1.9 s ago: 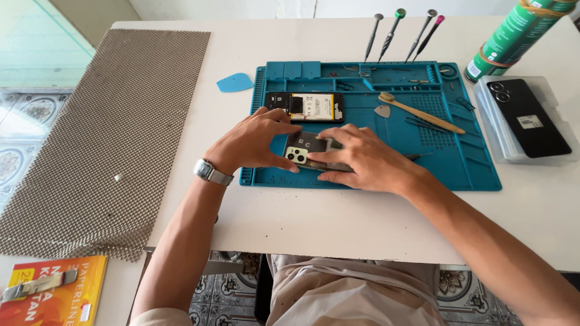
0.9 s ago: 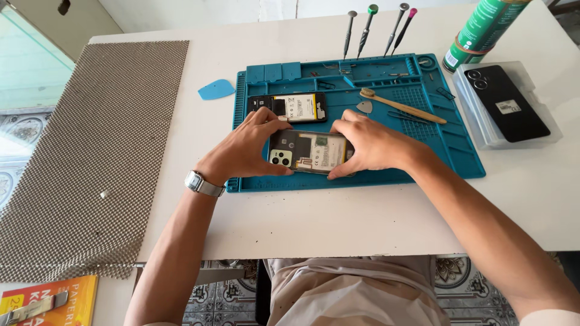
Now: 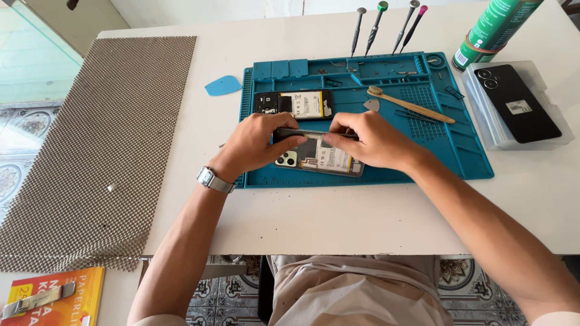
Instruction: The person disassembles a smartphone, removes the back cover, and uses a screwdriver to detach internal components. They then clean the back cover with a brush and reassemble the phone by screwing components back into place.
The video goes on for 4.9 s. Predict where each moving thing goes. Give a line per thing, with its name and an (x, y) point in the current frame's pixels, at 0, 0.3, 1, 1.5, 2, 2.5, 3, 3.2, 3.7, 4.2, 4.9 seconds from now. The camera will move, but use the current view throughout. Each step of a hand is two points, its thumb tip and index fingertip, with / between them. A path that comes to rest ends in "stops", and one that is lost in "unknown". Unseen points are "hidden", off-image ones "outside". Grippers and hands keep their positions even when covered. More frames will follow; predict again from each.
phone frame in clear case: (319, 154) (315, 151) (316, 151) (326, 141) (328, 139) (319, 126) (326, 117) (324, 115) (309, 122) (308, 119) (300, 138)
left hand: (303, 141)/(293, 135) (303, 141)/(294, 133) (301, 143)/(291, 134) (308, 172)/(309, 111) (307, 148)/(304, 120) (296, 117)/(278, 148) (296, 116)/(276, 132) (289, 118)/(270, 104) (261, 112)/(249, 111) (258, 115)/(249, 115) (264, 114)/(255, 111)
right hand: (325, 142)/(332, 142) (330, 184)/(334, 135) (326, 151)/(332, 147) (339, 128)/(337, 141) (350, 106)/(323, 123) (336, 127)/(332, 127) (341, 110)/(336, 115) (338, 116)/(334, 116) (334, 130)/(321, 117) (329, 132)/(318, 120) (308, 180)/(289, 137)

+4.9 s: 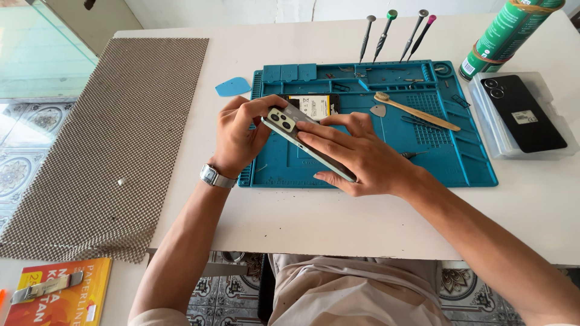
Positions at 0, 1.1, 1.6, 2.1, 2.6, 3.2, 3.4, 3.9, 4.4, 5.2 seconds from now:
phone frame in clear case: (307, 139) (314, 127) (316, 125) (316, 134) (312, 150) (289, 69) (292, 69) (287, 68) stops
black phone back cover: (523, 113) (523, 113) (523, 113) (523, 113) (523, 113) (523, 113) (523, 113) (541, 111) (395, 94) (343, 109)
left hand: (273, 115)/(265, 111) (284, 116)/(277, 108) (277, 124)/(272, 123) (301, 170)/(299, 106) (303, 173)/(307, 125) (279, 95)/(276, 63) (283, 94)/(280, 66) (300, 77)/(295, 43) (343, 116)/(337, 77) (326, 103)/(334, 120)
right hand: (314, 181)/(297, 137) (331, 149)/(315, 126) (325, 158)/(312, 133) (326, 164)/(314, 142) (320, 177)/(305, 151) (338, 139)/(335, 98) (342, 133)/(342, 94) (456, 107)/(509, 72) (420, 76)/(428, 89) (400, 110)/(404, 107)

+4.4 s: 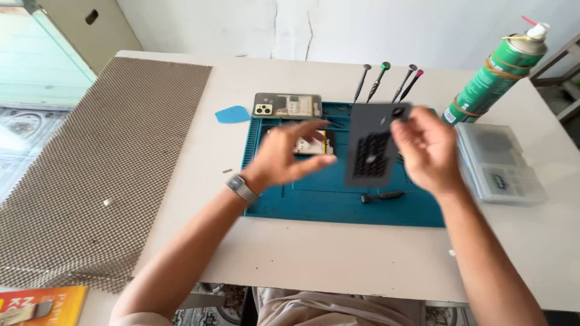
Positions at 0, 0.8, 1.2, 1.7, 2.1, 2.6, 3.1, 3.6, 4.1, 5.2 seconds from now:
black phone back cover: (374, 147) (328, 160) (323, 159) (294, 161) (293, 152) (296, 151) (308, 167) (305, 173) (307, 177) (279, 196)
wooden toothbrush: (394, 154) (390, 149) (383, 125) (337, 157) (347, 148) (362, 144) (362, 138) (367, 134) (353, 144) (330, 178)
left hand: (328, 160)/(323, 124) (313, 147)/(319, 162) (307, 145)/(318, 158) (284, 124)/(320, 125) (277, 120)/(311, 115) (291, 127)/(301, 122) (311, 141)/(317, 134) (312, 141)/(317, 138) (310, 143)/(312, 141) (295, 140)/(311, 162)
right hand: (396, 127)/(404, 138) (380, 153)/(384, 150) (375, 128)/(382, 124) (333, 166)/(334, 168) (343, 155)/(344, 159) (358, 144)/(361, 154) (356, 141)/(359, 145) (361, 133)/(370, 140) (344, 144)/(365, 157) (318, 181)/(331, 173)

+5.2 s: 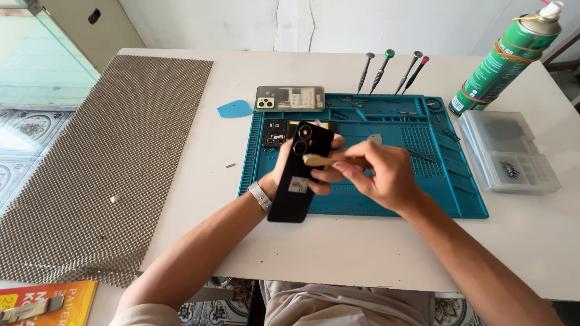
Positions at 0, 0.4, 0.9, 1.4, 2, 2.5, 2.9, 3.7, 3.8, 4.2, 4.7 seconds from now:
black phone back cover: (301, 173) (311, 178) (304, 181) (303, 178) (302, 174) (304, 164) (324, 159) (302, 137) (299, 137) (313, 149) (315, 149)
wooden toothbrush: (347, 162) (348, 160) (376, 137) (354, 158) (348, 157) (346, 164) (356, 148) (341, 171) (340, 172) (354, 153) (350, 157)
left hand: (312, 123)/(328, 145) (334, 146)/(344, 157) (337, 142)/(336, 161) (308, 117)/(343, 158) (305, 108)/(328, 147) (295, 102)/(331, 133) (299, 103)/(349, 109) (266, 92)/(315, 86) (262, 90)/(313, 85) (280, 95)/(337, 101) (282, 96)/(335, 100)
right hand: (335, 164)/(348, 156) (336, 162)/(354, 159) (367, 133)/(386, 144) (340, 161)/(365, 164) (336, 161)/(362, 168) (332, 169)/(354, 168) (345, 149)/(368, 152) (328, 181)/(348, 177) (329, 180)/(354, 180) (339, 153)/(361, 165) (337, 162)/(362, 173)

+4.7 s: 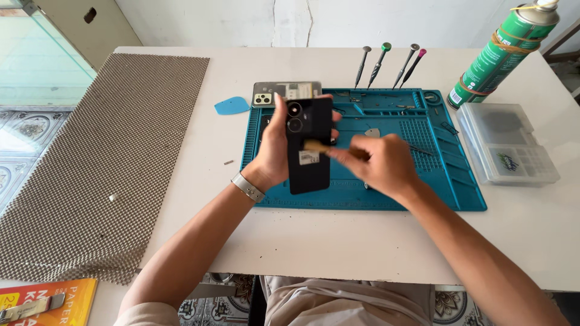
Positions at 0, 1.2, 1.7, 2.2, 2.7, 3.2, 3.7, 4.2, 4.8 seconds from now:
black phone back cover: (308, 146) (309, 149) (307, 147) (306, 149) (292, 141) (294, 145) (295, 147) (298, 148) (308, 149)
wooden toothbrush: (344, 153) (342, 152) (341, 155) (335, 167) (331, 171) (339, 167) (341, 175) (345, 165) (330, 186)
left hand: (274, 93)/(328, 96) (272, 96)/(324, 95) (274, 95)/(325, 100) (279, 94)/(329, 112) (262, 90)/(313, 103) (263, 95)/(314, 100) (271, 98)/(316, 103) (279, 102)/(321, 107) (287, 101)/(334, 108)
right hand: (331, 158)/(357, 169) (328, 156)/(354, 169) (327, 160)/(354, 174) (320, 172)/(343, 180) (316, 174)/(343, 183) (322, 172)/(349, 181) (323, 181)/(353, 191) (328, 170)/(357, 182) (312, 193)/(339, 194)

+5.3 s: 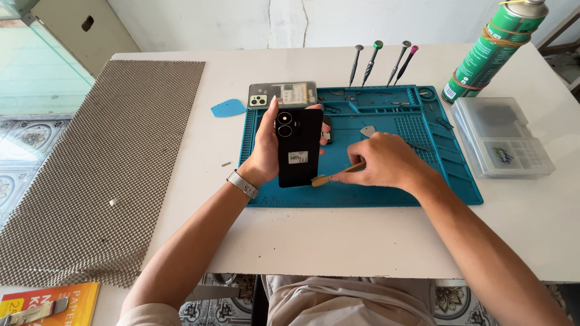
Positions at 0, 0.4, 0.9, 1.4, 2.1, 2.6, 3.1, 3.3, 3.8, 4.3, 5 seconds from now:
black phone back cover: (299, 148) (304, 149) (305, 150) (304, 149) (303, 148) (311, 152) (277, 112) (300, 107) (334, 117) (378, 109) (363, 121)
wooden toothbrush: (350, 169) (355, 139) (351, 142) (355, 135) (350, 148) (350, 144) (366, 148) (361, 156) stops
left hand: (274, 100)/(321, 104) (282, 104)/(327, 112) (283, 106)/(329, 113) (284, 105)/(328, 114) (280, 103)/(325, 108) (291, 107)/(338, 116) (227, 84)/(265, 65) (246, 88)/(270, 69) (289, 100)/(286, 114) (282, 141)/(273, 105) (292, 146)/(287, 111)
right hand: (335, 185)/(365, 174) (340, 143)/(366, 146) (337, 144)/(365, 151) (339, 138)/(364, 147) (332, 154)/(363, 156) (333, 148)/(362, 156) (349, 152)/(379, 155) (338, 153)/(355, 114) (347, 128)/(358, 126) (392, 99)/(408, 89) (349, 151)/(357, 149)

